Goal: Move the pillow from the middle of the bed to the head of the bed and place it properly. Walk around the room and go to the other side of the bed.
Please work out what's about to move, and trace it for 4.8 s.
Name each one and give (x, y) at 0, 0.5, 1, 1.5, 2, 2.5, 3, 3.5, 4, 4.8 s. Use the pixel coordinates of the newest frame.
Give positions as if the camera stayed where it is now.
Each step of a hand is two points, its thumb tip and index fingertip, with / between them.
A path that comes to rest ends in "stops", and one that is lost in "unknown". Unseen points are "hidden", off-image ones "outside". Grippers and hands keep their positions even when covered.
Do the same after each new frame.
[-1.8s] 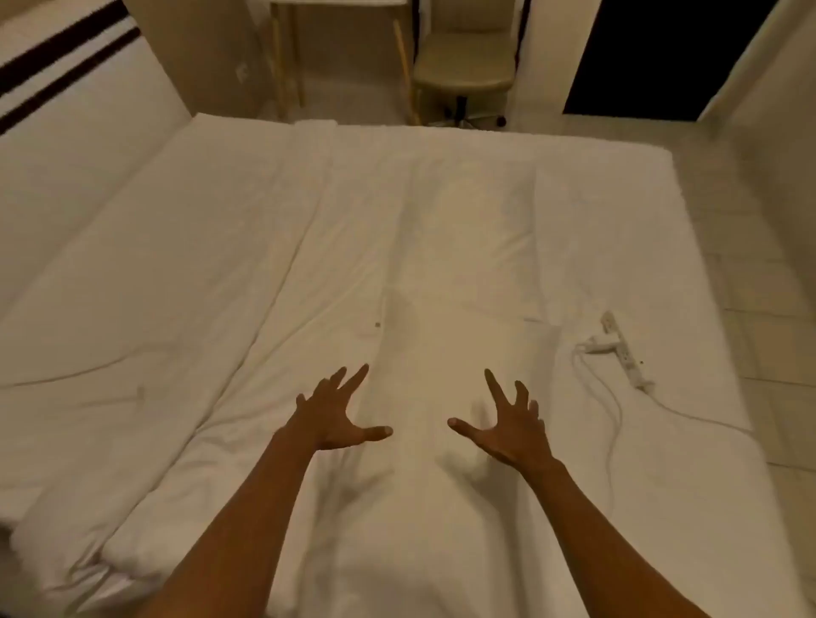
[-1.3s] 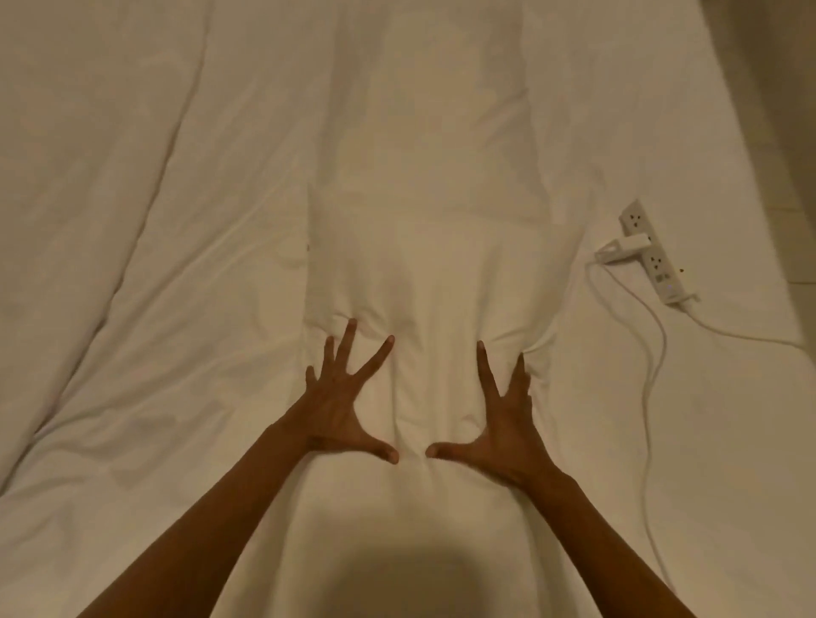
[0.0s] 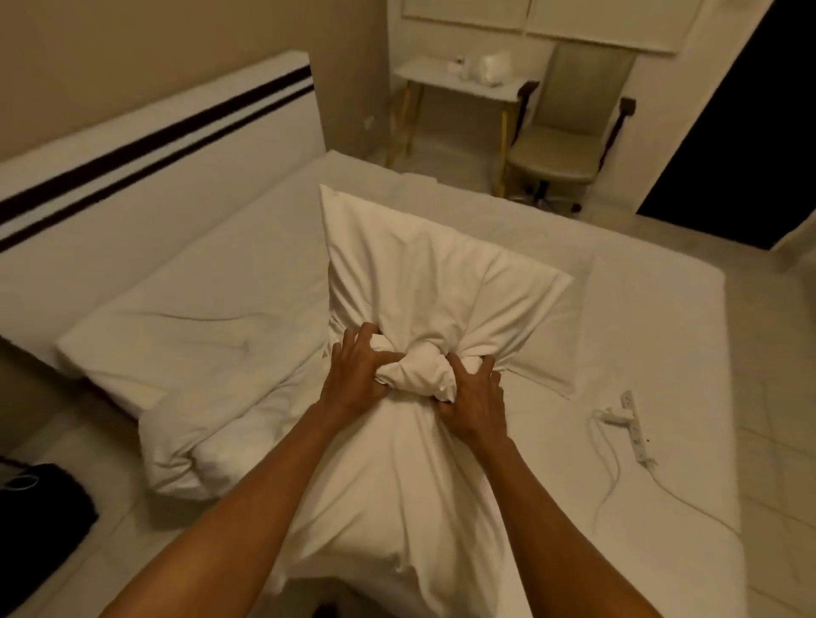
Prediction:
white pillow: (416, 392) (206, 341) (123, 299) (117, 269) (131, 253) (162, 289) (162, 289) (162, 289) (162, 289) hidden
left hand: (396, 375)/(405, 359) (177, 322)/(200, 303) (101, 275)/(115, 260) (100, 246)/(109, 233) (113, 232)/(122, 222) (151, 275)/(154, 251) (140, 282)/(148, 264) (110, 267)/(131, 252) (164, 324)/(201, 282) outside
right hand: (433, 395)/(447, 355) (245, 343)/(262, 299) (150, 296)/(170, 263) (131, 268)/(150, 245) (135, 248)/(153, 232) (158, 275)/(186, 257) (153, 288)/(180, 268) (155, 280)/(196, 262) (217, 353)/(276, 331) unknown

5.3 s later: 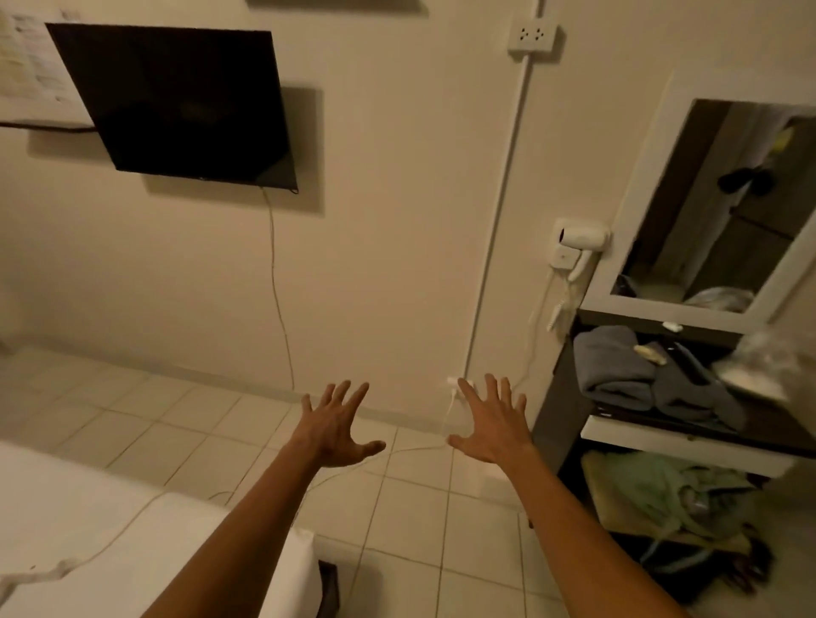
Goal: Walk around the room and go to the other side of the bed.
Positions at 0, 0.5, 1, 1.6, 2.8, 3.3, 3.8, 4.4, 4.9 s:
left hand: (384, 441)/(364, 377) (395, 353)/(375, 317) (337, 308)/(316, 284) (253, 292)/(223, 280) (42, 284)/(2, 279) outside outside outside outside
right hand: (445, 435)/(464, 374) (425, 353)/(425, 315) (362, 311)/(356, 281) (272, 289)/(258, 270) (76, 280)/(57, 267) outside outside outside outside

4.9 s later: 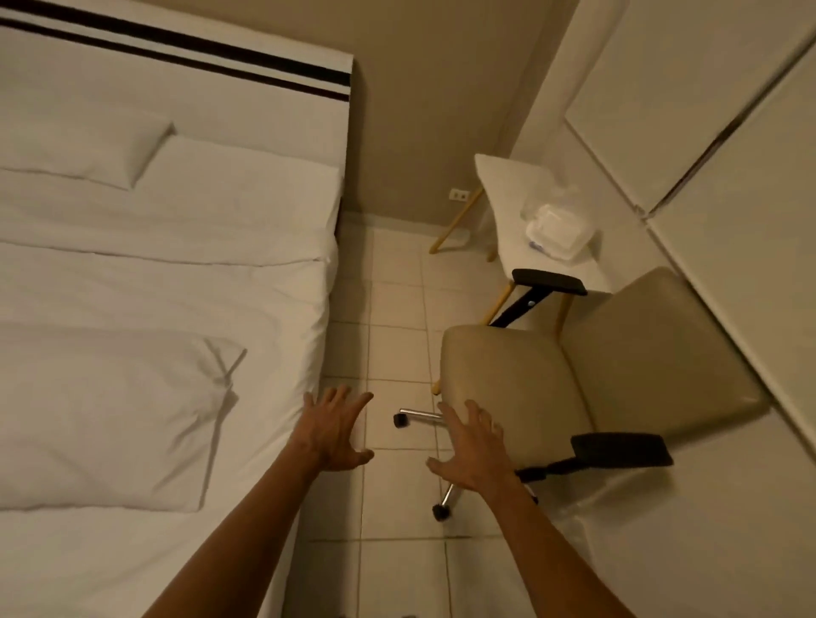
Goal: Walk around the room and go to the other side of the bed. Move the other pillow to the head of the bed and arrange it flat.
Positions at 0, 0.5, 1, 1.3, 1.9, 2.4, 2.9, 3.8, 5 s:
white pillow: (96, 418) (96, 418) (96, 418) (96, 418) (96, 418) (63, 399) (67, 398) (68, 392) (119, 386)
left hand: (374, 450)/(370, 386) (278, 351)/(243, 314) (178, 378)/(116, 366) (124, 392)/(53, 400) (78, 402)/(1, 409) (84, 407)/(8, 416) (80, 408)/outside (61, 422)/(39, 417) (135, 397)/(60, 393)
right hand: (426, 459)/(442, 401) (324, 339)/(314, 293) (217, 332)/(189, 295) (157, 337)/(123, 305) (81, 384)/(29, 363) (86, 389)/(41, 366) (93, 390)/(48, 360) (85, 388)/(57, 373) (149, 391)/(106, 359)

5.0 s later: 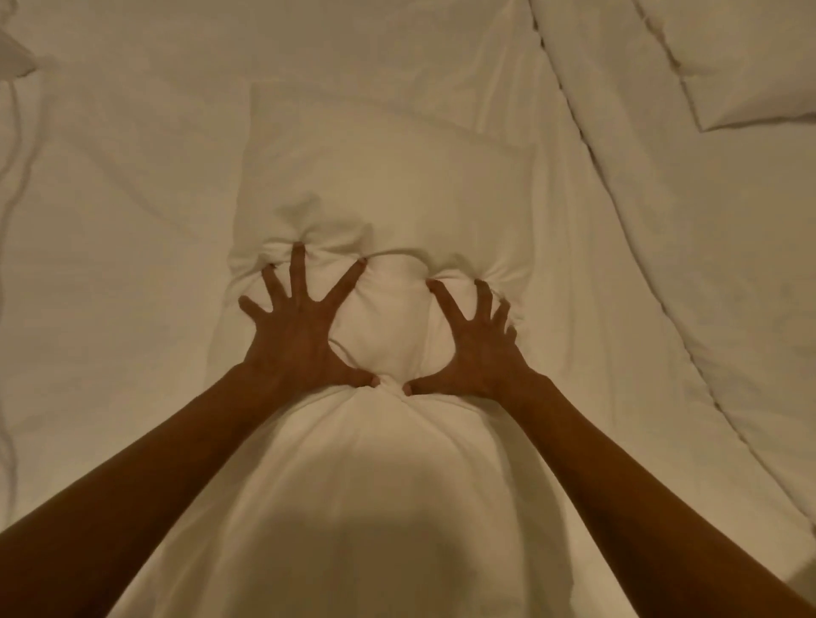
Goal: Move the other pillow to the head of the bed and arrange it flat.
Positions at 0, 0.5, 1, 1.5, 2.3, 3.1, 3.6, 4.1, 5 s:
white pillow: (389, 363) (387, 360) (543, 494) hidden hidden outside outside outside outside
left hand: (383, 378)/(352, 258) (361, 349)/(365, 313) (440, 443)/(480, 391) unknown
right hand: (403, 387)/(438, 279) (394, 360)/(431, 301) (532, 463)/(598, 373) unknown

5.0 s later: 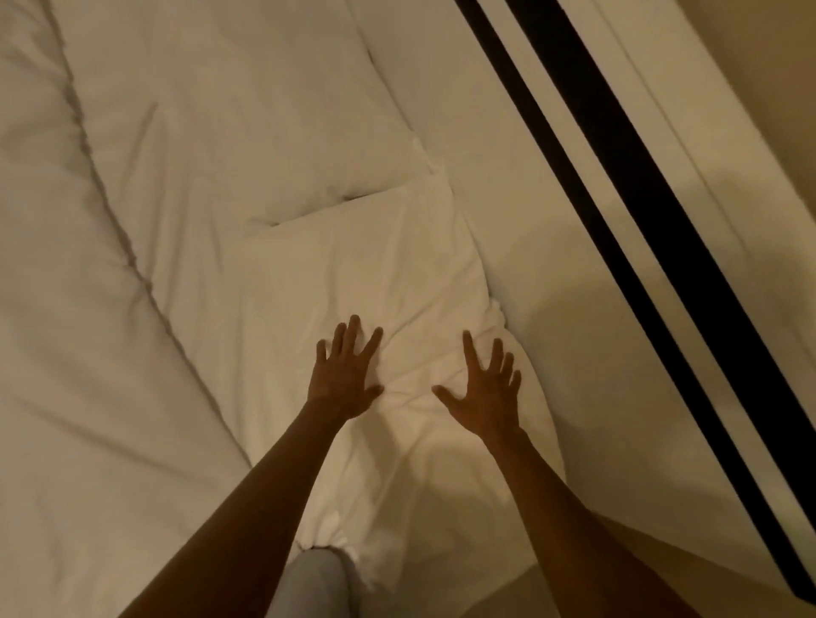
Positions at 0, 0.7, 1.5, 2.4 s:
white pillow: (402, 376) (407, 378) (403, 387) (400, 395)
left hand: (387, 380)/(378, 323) (463, 488)/(439, 413) (444, 552)/(352, 520) (437, 505)/(345, 487)
right hand: (434, 385)/(471, 333) (485, 443)/(533, 414) (490, 518)/(551, 462) (504, 479)/(554, 436)

